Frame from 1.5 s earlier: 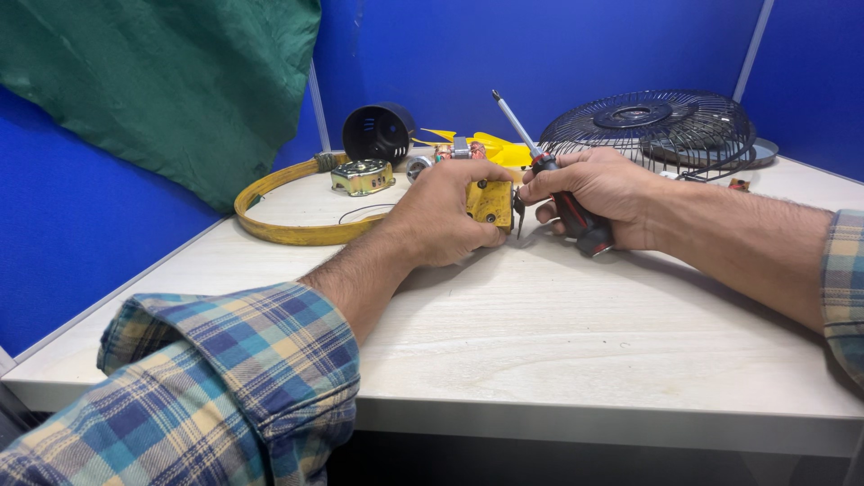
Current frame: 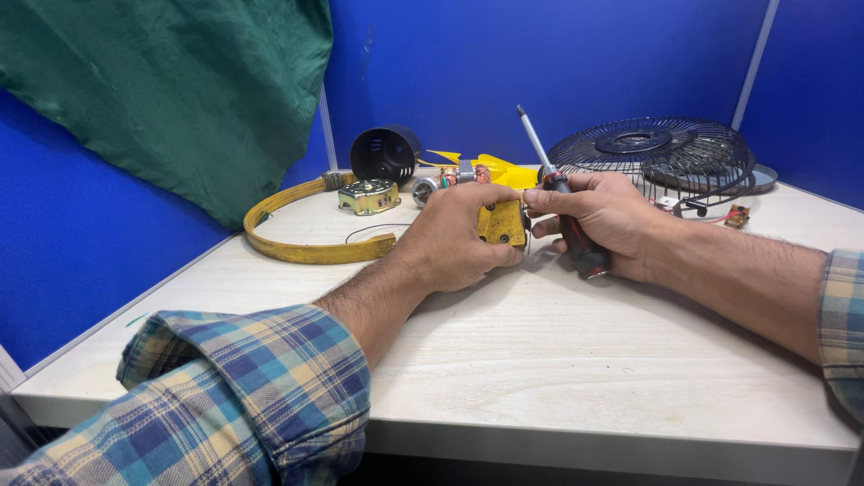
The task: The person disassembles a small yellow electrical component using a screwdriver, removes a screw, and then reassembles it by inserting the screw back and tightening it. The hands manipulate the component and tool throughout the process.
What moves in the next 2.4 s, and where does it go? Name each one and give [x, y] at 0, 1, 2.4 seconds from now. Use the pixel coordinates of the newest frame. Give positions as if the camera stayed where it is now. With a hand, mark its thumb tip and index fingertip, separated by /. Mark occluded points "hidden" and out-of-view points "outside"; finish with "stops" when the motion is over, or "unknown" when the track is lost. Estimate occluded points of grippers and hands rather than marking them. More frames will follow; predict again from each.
red and black screwdriver: [562, 198] [563, 194] [603, 191]
small yellow electrical component: [502, 224] [504, 224] [438, 199]
left hand: [517, 258]/[511, 200] [521, 260]/[513, 200] [467, 212]/[441, 189]
right hand: [530, 195]/[526, 201] [530, 195]/[530, 197] [647, 190]/[636, 174]

